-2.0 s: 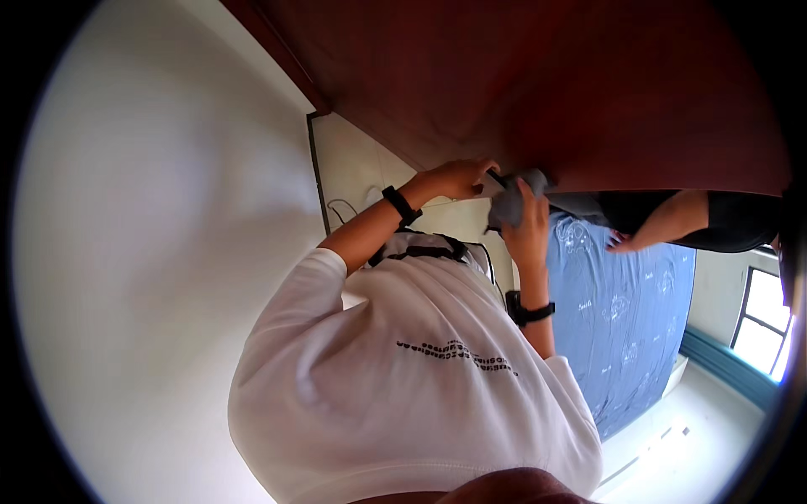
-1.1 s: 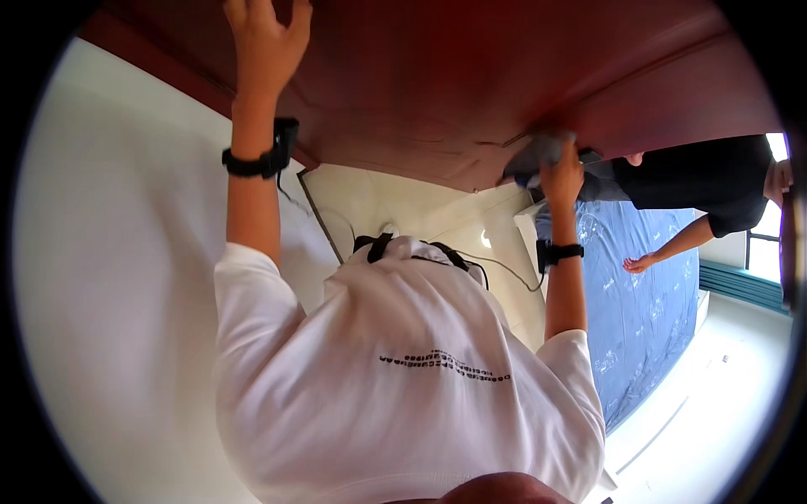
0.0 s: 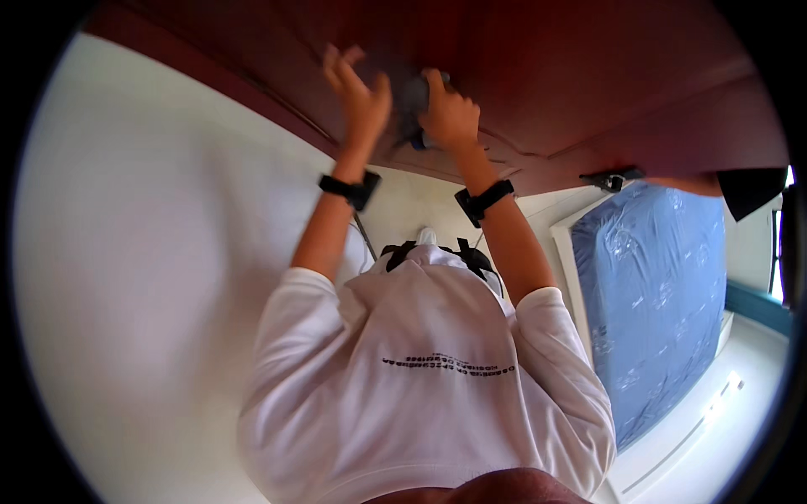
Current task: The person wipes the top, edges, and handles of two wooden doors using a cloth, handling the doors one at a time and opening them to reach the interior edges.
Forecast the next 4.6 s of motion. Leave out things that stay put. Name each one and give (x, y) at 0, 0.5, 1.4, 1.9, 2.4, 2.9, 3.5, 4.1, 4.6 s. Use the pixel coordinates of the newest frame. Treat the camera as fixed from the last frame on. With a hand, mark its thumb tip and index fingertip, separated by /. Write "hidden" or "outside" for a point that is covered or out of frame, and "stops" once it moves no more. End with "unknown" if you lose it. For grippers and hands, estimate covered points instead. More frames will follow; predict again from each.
gray cleaning cloth: (414, 103) (609, 144) (593, 187) (586, 161) (638, 123) (601, 90) (591, 112) (594, 50) (589, 28)
dark red wooden door: (492, 76) (397, 49) (473, 10) outside outside outside outside (214, 278) (214, 278)
left hand: (377, 69)/(362, 48) (499, 114)/(511, 108) (580, 193)/(595, 164) (555, 167)/(561, 141) (564, 143)/(555, 126) (567, 115)/(557, 107) (562, 133)/(551, 115) (589, 170)/(565, 190) (594, 48)/(576, 33)
right hand: (429, 106)/(429, 68) (599, 145)/(629, 141) (592, 199)/(614, 176) (592, 173)/(599, 154) (637, 139)/(648, 108) (600, 100)/(600, 68) (605, 120)/(581, 99) (594, 34)/(587, 43) (620, 46)/(604, 37)

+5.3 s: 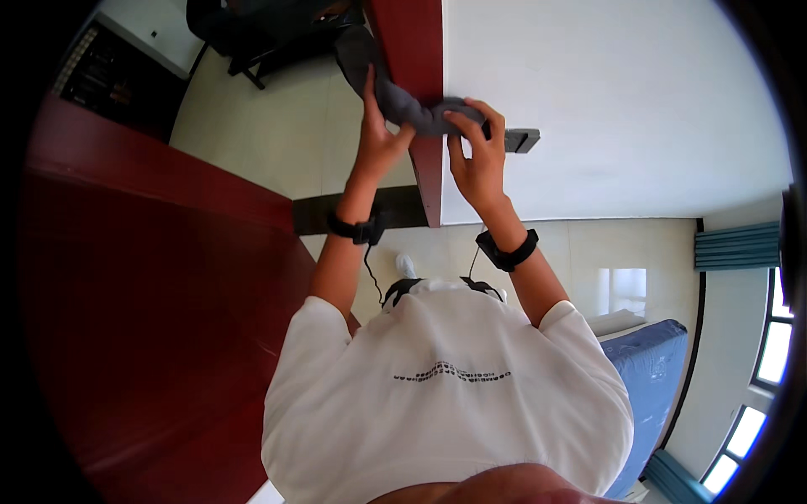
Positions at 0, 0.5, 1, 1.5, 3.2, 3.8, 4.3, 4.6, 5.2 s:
gray cleaning cloth: (406, 106) (412, 148) (412, 111) (422, 154) (425, 144) (422, 151) (422, 147) (429, 138) (433, 149)
left hand: (420, 113)/(374, 65) (431, 164)/(420, 121) (452, 135)/(409, 70) (442, 173)/(428, 124) (421, 158)/(401, 110) (428, 164)/(428, 149) (424, 161)/(423, 136) (431, 142)/(399, 85) (441, 148)/(413, 92)
right hand: (456, 134)/(454, 111) (445, 162)/(446, 149) (462, 139)/(454, 132) (465, 181)/(465, 173) (464, 153)/(450, 157) (451, 158)/(443, 172) (436, 164)/(456, 140) (452, 158)/(448, 141) (461, 161)/(437, 182)

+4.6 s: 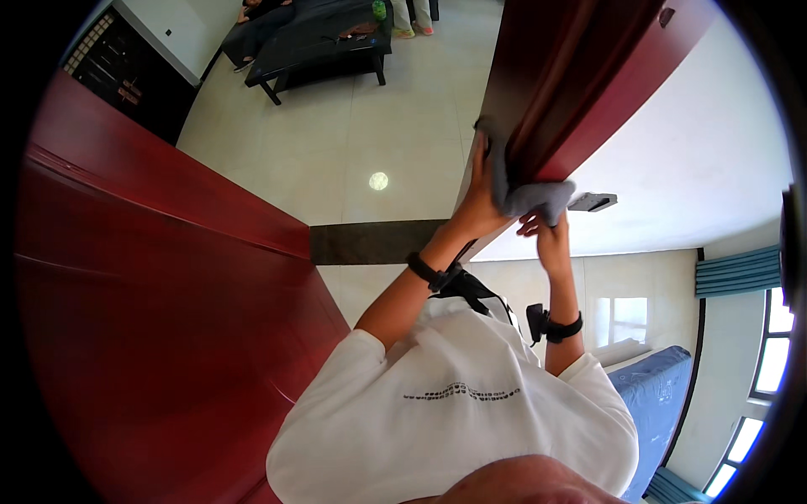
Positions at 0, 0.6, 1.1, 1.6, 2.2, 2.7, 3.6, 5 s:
gray cleaning cloth: (520, 195) (521, 207) (536, 205) (511, 196) (265, 220) (215, 197) (208, 188) (120, 148)
left hand: (523, 200)/(501, 137) (528, 206)/(502, 143) (538, 197)/(491, 132) (494, 202)/(486, 167) (269, 248)/(259, 241) (216, 213)/(213, 217) (208, 198)/(209, 203) (176, 140)/(159, 149)
right hand: (536, 216)/(533, 198) (548, 220)/(522, 239) (556, 225)/(530, 226) (516, 220)/(501, 209) (283, 194)/(279, 205) (221, 165)/(225, 179) (202, 182)/(211, 181) (124, 144)/(119, 148)

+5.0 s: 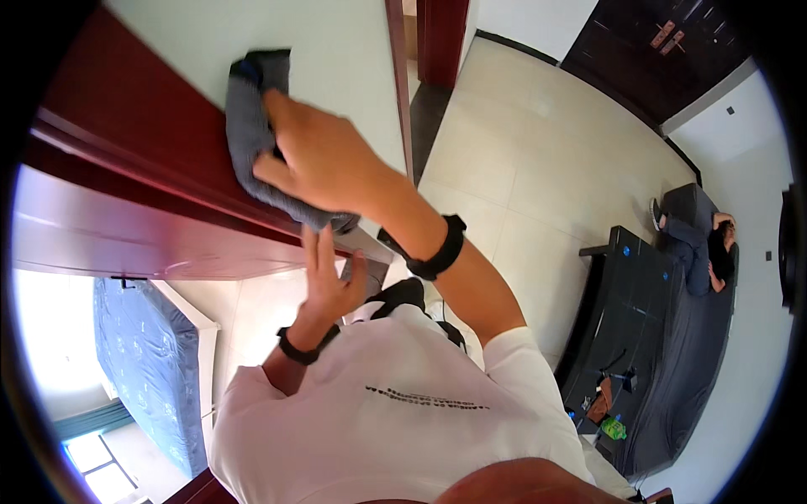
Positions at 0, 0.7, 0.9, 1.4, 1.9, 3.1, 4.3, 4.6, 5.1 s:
gray cleaning cloth: (255, 145) (382, 52) (410, 80) (374, 82) (443, 37) outside outside outside outside
left hand: (350, 247)/(322, 216) (389, 132)/(386, 119) (414, 111)/(395, 97) (421, 108)/(402, 100) (428, 58)/(424, 56) outside outside outside outside
right hand: (263, 159)/(278, 123) (393, 36)/(396, 23) (404, 75)/(390, 73) (400, 81)/(384, 67) (447, 26)/(458, 39) outside outside outside outside

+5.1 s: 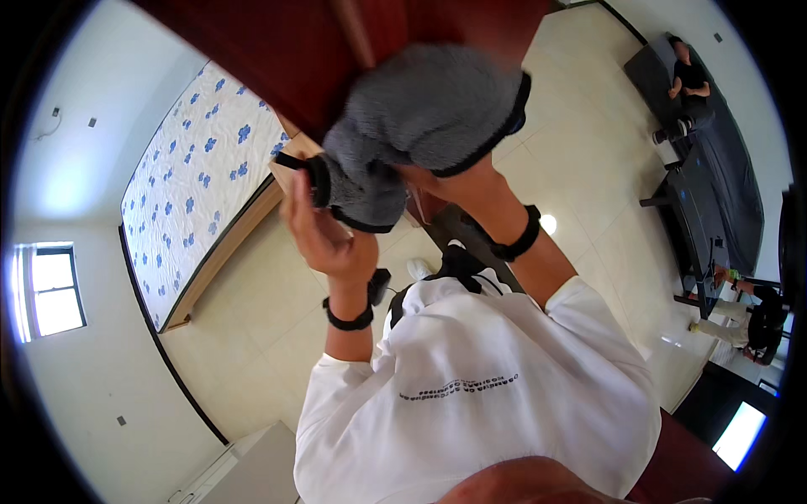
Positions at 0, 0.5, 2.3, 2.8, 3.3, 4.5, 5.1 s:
gray cleaning cloth: (410, 123) (489, 111) (549, 119) (626, 100) (444, 185) (434, 168) (458, 180)
left hand: (358, 191)/(301, 167) (369, 140)/(271, 139) unknown
right hand: (389, 171)/(389, 128) (475, 107)/(480, 82) (538, 114)/(602, 88) (590, 56)/(615, 37) (436, 162)/(464, 125) (439, 177)/(442, 144) (455, 185)/(453, 169)

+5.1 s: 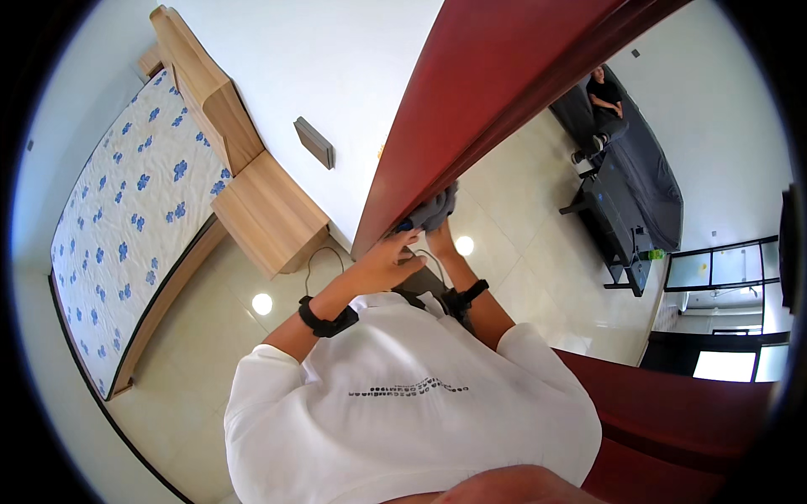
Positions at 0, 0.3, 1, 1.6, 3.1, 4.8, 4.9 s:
gray cleaning cloth: (430, 209) (419, 227) (397, 235) (563, 83) (435, 247) (397, 217) (399, 212)
left hand: (423, 256)/(419, 224) (399, 252)/(405, 235) (375, 219)/(365, 232) (447, 117)/(529, 35) (396, 271)/(384, 245) (372, 215)/(366, 187) (375, 211)/(370, 182)
right hand: (418, 215)/(414, 201) (421, 228)/(414, 216) (386, 230)/(415, 206) (535, 119)/(589, 83) (412, 259)/(427, 223) (389, 233)/(401, 215) (393, 228)/(406, 209)

